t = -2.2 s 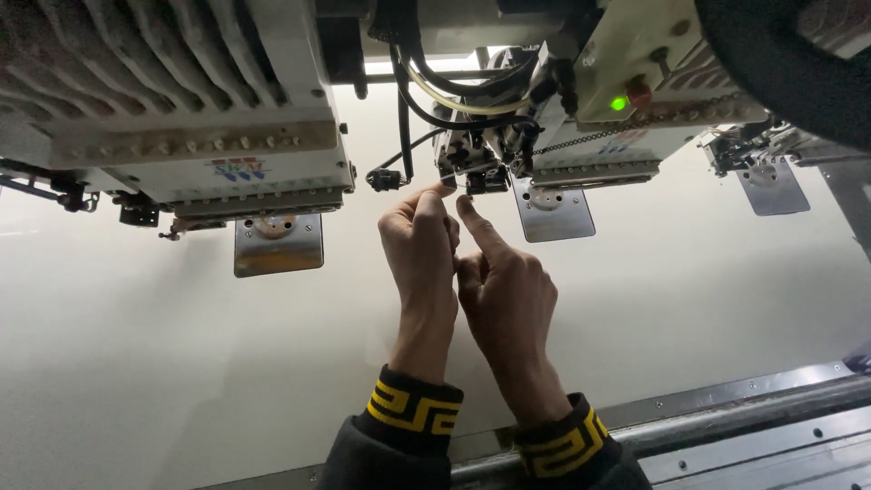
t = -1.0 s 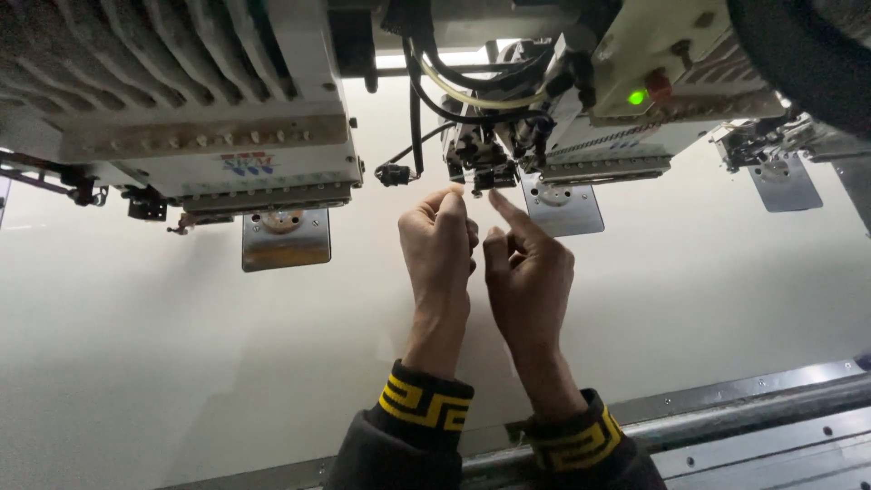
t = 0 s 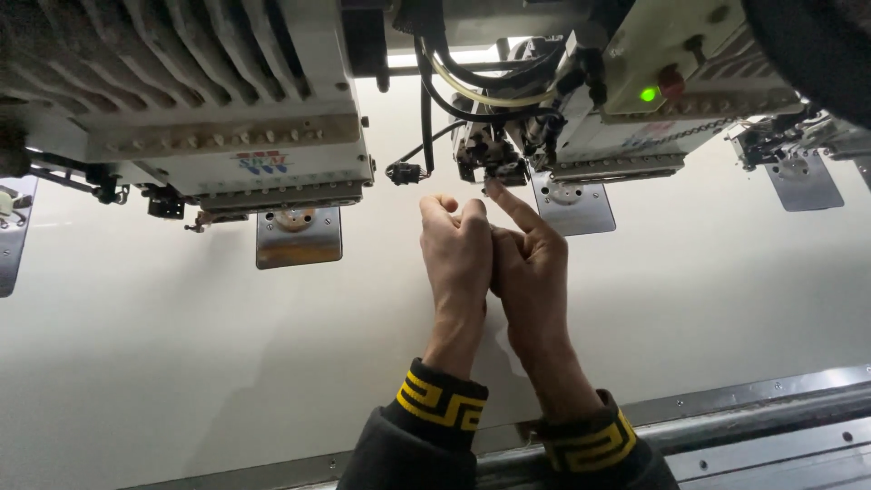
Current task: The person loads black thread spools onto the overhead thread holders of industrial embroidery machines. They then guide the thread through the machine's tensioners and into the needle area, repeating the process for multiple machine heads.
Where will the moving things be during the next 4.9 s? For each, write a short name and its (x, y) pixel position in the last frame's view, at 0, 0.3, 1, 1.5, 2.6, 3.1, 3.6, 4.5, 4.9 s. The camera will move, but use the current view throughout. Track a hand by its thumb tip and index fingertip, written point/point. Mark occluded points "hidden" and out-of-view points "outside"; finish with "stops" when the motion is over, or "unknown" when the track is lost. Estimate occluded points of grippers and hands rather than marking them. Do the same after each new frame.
left hand: (475, 210)/(459, 205) (470, 210)/(459, 207) (480, 210)/(477, 221) (478, 214)/(475, 228) (503, 226)/(499, 234) (501, 230)/(501, 236) (501, 227)/(500, 234) (502, 229)/(501, 234) (499, 224)/(495, 212)
right hand: (497, 238)/(494, 187) (493, 241)/(488, 189) (505, 239)/(513, 182) (500, 242)/(502, 187) (542, 225)/(519, 193) (553, 219)/(530, 188) (551, 219)/(528, 184) (541, 229)/(526, 210) (546, 219)/(535, 192)

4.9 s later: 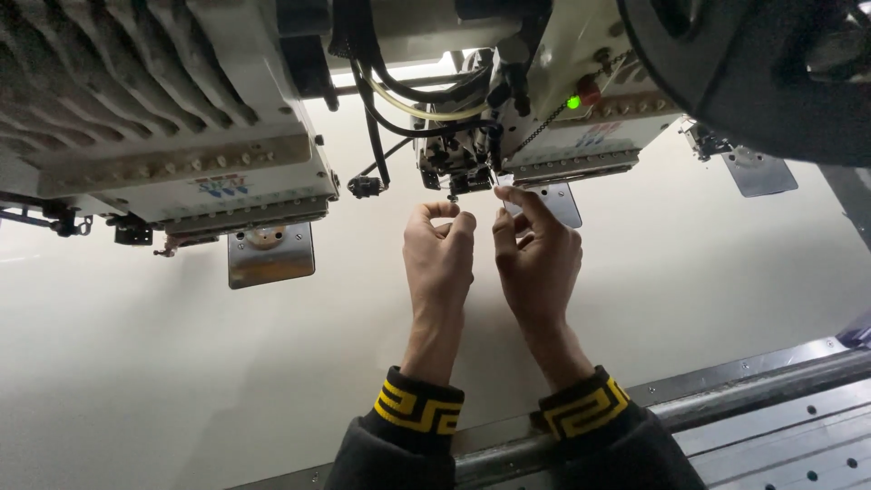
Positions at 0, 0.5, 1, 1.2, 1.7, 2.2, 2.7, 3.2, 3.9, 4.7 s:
left hand: (464, 223)/(461, 211) (460, 219)/(454, 204) (460, 218)/(456, 203) (461, 219)/(463, 205) (484, 235)/(468, 185) (482, 235)/(480, 194) (481, 233)/(485, 200) (495, 246)/(496, 187) (505, 237)/(492, 188) (495, 245)/(491, 220)
right hand: (510, 215)/(497, 190) (487, 215)/(481, 183) (483, 219)/(472, 185) (503, 213)/(486, 196) (504, 212)/(495, 197) (497, 186)/(498, 198) (495, 180)/(504, 198) (496, 187)/(505, 206) (500, 188)/(504, 201) (497, 187)/(498, 198)

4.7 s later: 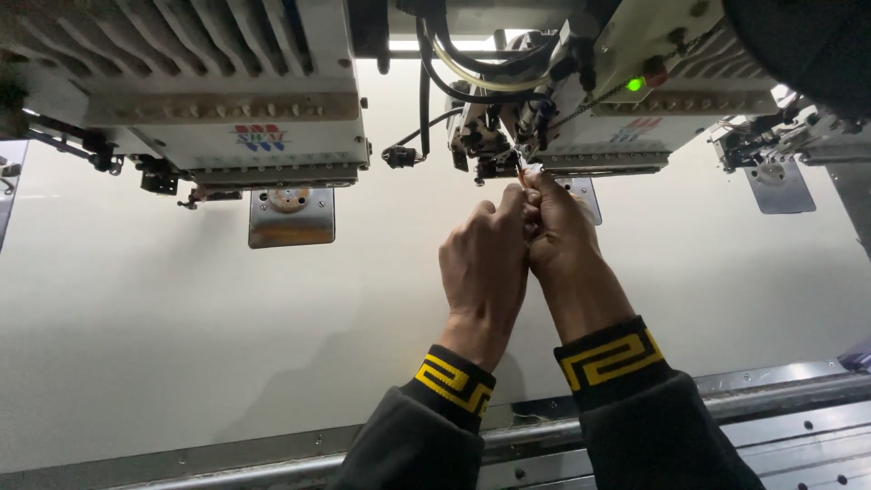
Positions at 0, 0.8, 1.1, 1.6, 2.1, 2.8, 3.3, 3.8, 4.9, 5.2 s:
left hand: (518, 230)/(517, 204) (516, 235)/(529, 172) (512, 238)/(524, 170) (502, 240)/(516, 208) (471, 215)/(487, 217) (475, 243)/(492, 235) (493, 326)/(496, 271) outside/(831, 487) outside outside
right hand: (523, 174)/(523, 185) (532, 176)/(536, 190) (530, 175)/(536, 190) (523, 172)/(523, 183) (523, 211)/(516, 213) (564, 250)/(578, 280) (515, 323)/(550, 266) outside outside outside

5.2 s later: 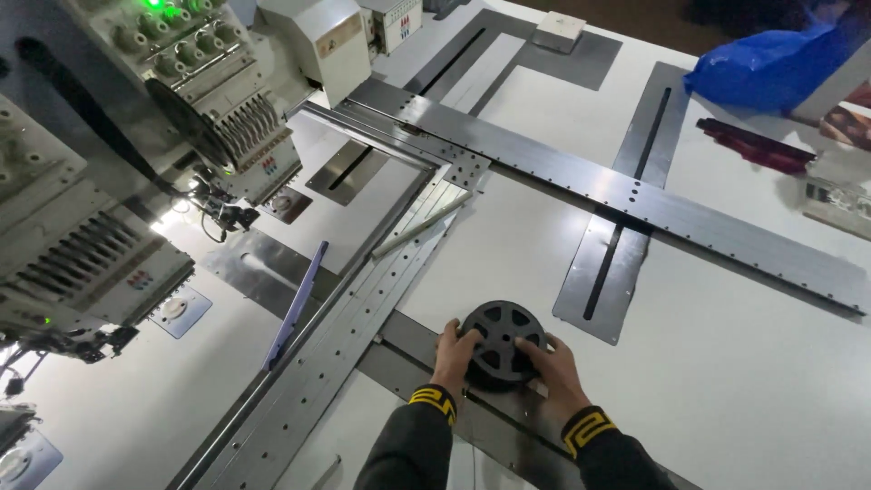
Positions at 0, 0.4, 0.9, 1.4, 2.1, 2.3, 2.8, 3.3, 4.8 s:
black spoked spool: (505, 338) (427, 387) outside outside hidden hidden hidden hidden hidden
stack of black spools: (502, 351) (433, 391) outside outside outside hidden hidden hidden hidden
left hand: (478, 334)/(459, 322) (412, 383)/(411, 360) outside outside outside unknown
right hand: (514, 338)/(529, 332) (445, 370)/(453, 346) outside outside outside unknown

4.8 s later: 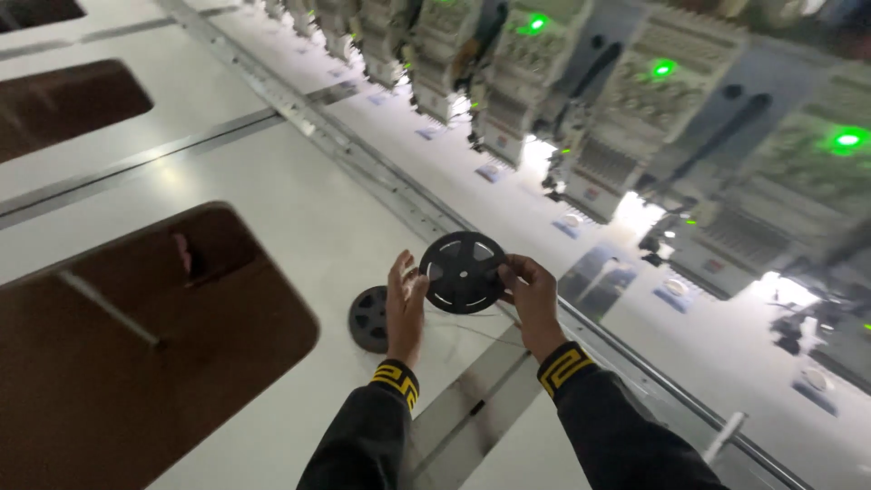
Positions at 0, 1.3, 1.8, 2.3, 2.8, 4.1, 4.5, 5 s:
black spoked spool: (464, 274) outside outside outside outside outside outside outside
left hand: (422, 275)/(406, 252) outside outside outside outside outside outside outside
right hand: (500, 266)/(500, 260) outside outside outside outside outside outside outside

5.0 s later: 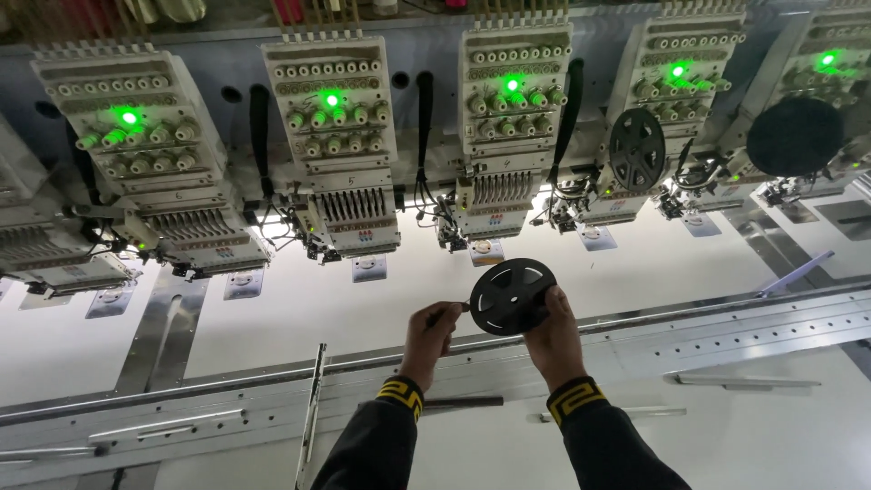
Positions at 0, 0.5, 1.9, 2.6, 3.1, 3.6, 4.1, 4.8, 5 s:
black spoked spool: (513, 298) (519, 293) (442, 236) (431, 199) (437, 179) (440, 165) (450, 157) stops
left hand: (458, 308)/(466, 310) (482, 334)/(490, 347) (428, 249)/(436, 244) (431, 213)/(424, 196) (441, 195)/(424, 177) (443, 186)/(428, 166) (463, 177)/(440, 149) (471, 176)/(447, 149) (474, 175)/(446, 149)
right hand: (553, 285)/(543, 281) (555, 285)/(543, 277) (455, 292)/(444, 292) (465, 181)/(465, 156) (459, 169)/(456, 165) (455, 167)/(448, 158) (470, 165)/(465, 133) (469, 171)/(466, 151) (470, 171)/(468, 150)

